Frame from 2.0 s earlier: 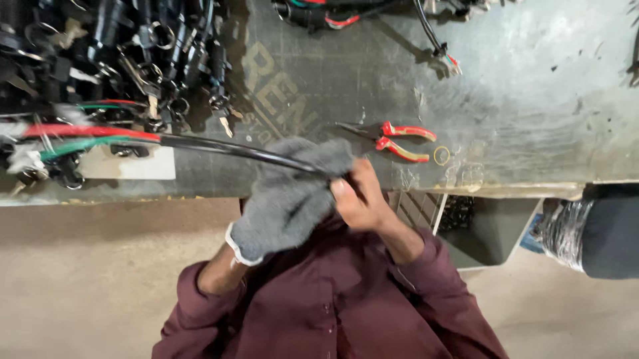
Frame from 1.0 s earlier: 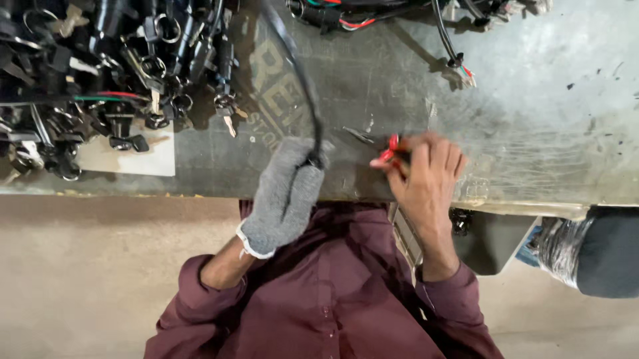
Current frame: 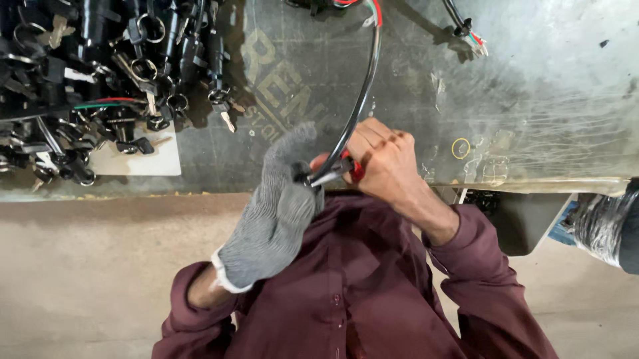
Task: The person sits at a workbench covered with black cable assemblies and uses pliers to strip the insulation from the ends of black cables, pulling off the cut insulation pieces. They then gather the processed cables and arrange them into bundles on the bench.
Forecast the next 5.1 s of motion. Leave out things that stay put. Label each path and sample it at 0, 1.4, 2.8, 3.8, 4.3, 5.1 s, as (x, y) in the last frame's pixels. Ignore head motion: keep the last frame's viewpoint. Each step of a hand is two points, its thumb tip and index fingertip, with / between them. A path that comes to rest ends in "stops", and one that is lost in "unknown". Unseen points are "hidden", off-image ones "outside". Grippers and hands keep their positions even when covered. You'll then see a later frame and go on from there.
red and yellow long-nose pliers: (345, 169) (352, 176) (390, 89) stops
black cable with key switch: (367, 85) (383, 106) hidden hidden hidden hidden
black cable with key switch: hidden hidden (370, 123) (276, 183) (464, 258) (264, 175)
left hand: (306, 212)/(310, 173) (339, 224)/(333, 164) (295, 144)/(278, 119) (279, 188)/(299, 186) (420, 277)/(424, 262) (330, 173)/(318, 147)
right hand: (336, 162)/(350, 148) (327, 169)/(356, 160) (445, 63)/(443, 52) (333, 202)/(340, 186) outside/(588, 290) (338, 175)/(339, 134)

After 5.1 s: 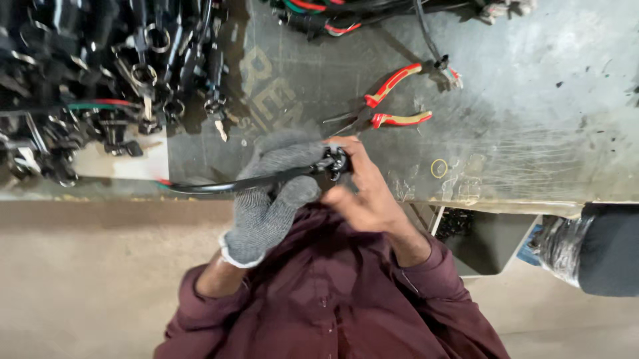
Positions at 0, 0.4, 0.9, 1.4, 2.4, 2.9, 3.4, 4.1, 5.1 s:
red and yellow long-nose pliers: (376, 110) (376, 110) (376, 110) (376, 110) (383, 152) (335, 171) (331, 177) (340, 183) (343, 180)
black cable with key switch: (255, 182) (205, 157) (255, 98) (226, 179) (366, 89) (350, 129) (348, 97) (374, 103) (370, 124)
left hand: (319, 184)/(309, 159) (326, 185)/(313, 162) (331, 187)/(328, 151) (325, 220)/(329, 202) (305, 205)/(323, 195) (293, 221)/(298, 173) (319, 206)/(296, 153) (311, 207)/(297, 150) (312, 221)/(316, 156)
right hand: (325, 187)/(328, 148) (344, 185)/(329, 156) (327, 181)/(320, 178) (330, 221)/(297, 192) (344, 155)/(347, 138) (307, 162)/(333, 153) (315, 180)/(327, 159) (319, 187)/(333, 167) (317, 181)/(329, 158)

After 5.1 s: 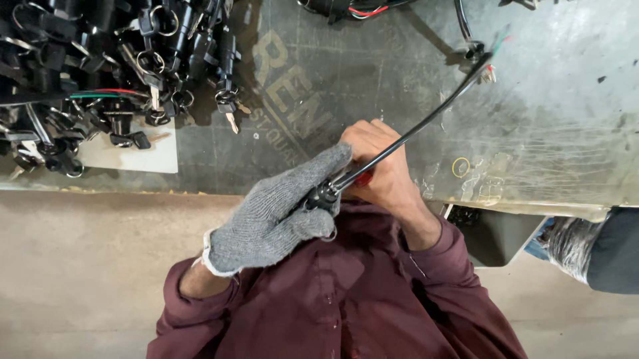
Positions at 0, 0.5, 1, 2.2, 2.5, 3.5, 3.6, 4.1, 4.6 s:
red and yellow long-nose pliers: (359, 177) (352, 120) (361, 98) stops
black cable with key switch: (409, 135) (256, 83) (37, 10) stops
black cable with key switch: hidden hidden hidden (308, 181) (409, 244) (235, 182) (207, 171) (209, 156) (254, 87)
left hand: (329, 226)/(335, 156) (221, 124)/(180, 78) (307, 126)/(276, 64) (304, 200)/(304, 171) (394, 265)/(403, 250) (323, 180)/(309, 159) (322, 180)/(306, 159) (335, 179)/(312, 138) (339, 171)/(333, 144)
right hand: (332, 178)/(346, 155) (332, 138)/(362, 85) unknown

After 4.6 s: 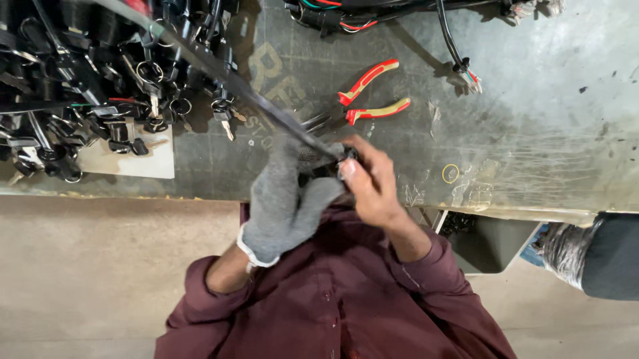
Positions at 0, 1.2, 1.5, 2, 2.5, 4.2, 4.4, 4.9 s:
red and yellow long-nose pliers: (351, 107) (351, 107) (402, 129) (347, 170) (351, 177) (380, 108) stops
black cable with key switch: (250, 97) (260, 85) (352, 90) (372, 129) (374, 102) hidden hidden hidden
black cable with key switch: hidden hidden hidden hidden hidden hidden (373, 111) (366, 160)
left hand: (330, 177)/(325, 152) (286, 150)/(287, 125) (312, 187)/(325, 159) (313, 215)/(314, 157) (328, 196)/(310, 151) (299, 125)/(282, 65) (307, 154)/(282, 91) (313, 168)/(323, 164)
right hand: (339, 167)/(331, 152) (334, 150)/(350, 92) (369, 154)/(366, 130) (312, 162)/(348, 152) (331, 179)/(352, 159) outside (401, 81)/(385, 77) (336, 201)/(323, 205)

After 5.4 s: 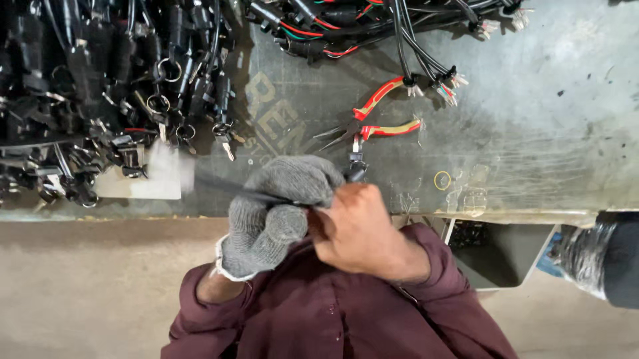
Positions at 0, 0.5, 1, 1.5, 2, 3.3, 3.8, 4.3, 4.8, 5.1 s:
red and yellow long-nose pliers: (365, 122) (365, 122) (365, 122) (365, 122) (365, 122) (365, 122) (365, 122) (365, 122) (398, 145) (334, 181)
black cable with key switch: (285, 200) (402, 239) (297, 172) (212, 203) (212, 255) (273, 123) (218, 208) (257, 91) (366, 108) (379, 117)
left hand: (270, 216)/(282, 203) (393, 264)/(378, 218) (295, 197)/(319, 194) (313, 196)/(303, 179) (306, 206)/(311, 196) (331, 199)/(328, 159) (330, 243)/(335, 219) (299, 164)/(304, 141) (311, 203)/(322, 196) (309, 215)/(306, 203)
right hand: (306, 221)/(319, 203) outside/(522, 277) (392, 133)/(361, 124) (320, 194)/(321, 165) (331, 186)/(322, 165) (334, 197)/(325, 199) (337, 229)/(319, 224) (317, 199)/(325, 143) (353, 159)/(353, 142) (318, 178)/(332, 165)

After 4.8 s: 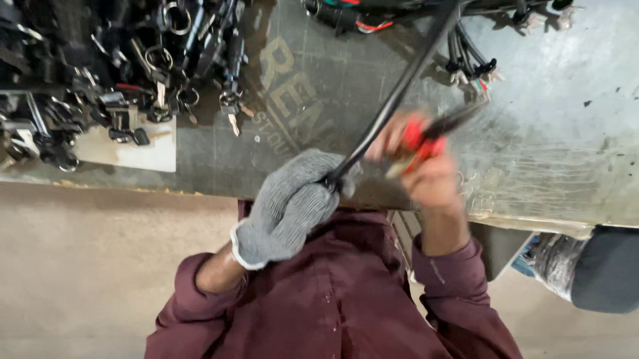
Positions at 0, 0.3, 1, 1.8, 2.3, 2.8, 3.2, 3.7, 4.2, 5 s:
red and yellow long-nose pliers: (424, 140) (350, 171) (350, 178) (346, 186) (344, 171) (355, 116) stops
black cable with key switch: (397, 95) (406, 106) (381, 98) (401, 134) (384, 103) hidden hidden hidden hidden hidden
black cable with key switch: hidden hidden hidden hidden hidden hidden outside (407, 13) (397, 154) (277, 166)
black cable with key switch: hidden hidden hidden hidden hidden hidden hidden (402, 39) (418, 55) (418, 55)
left hand: (323, 192)/(335, 185) (317, 203)/(315, 190) (331, 207)/(314, 147) (328, 232)/(330, 163) (316, 194)/(303, 143) (282, 147)/(252, 79) (303, 168)/(296, 123) (310, 170)/(306, 130) (359, 204)/(362, 186) (329, 214)/(338, 181)
right hand: (371, 148)/(373, 130) (330, 165)/(349, 153) (323, 171)/(343, 158) (322, 191)/(342, 171) (318, 171)/(342, 150) outside outside (448, 32)/(438, 13) (413, 130)/(412, 125) (351, 210)/(361, 183)

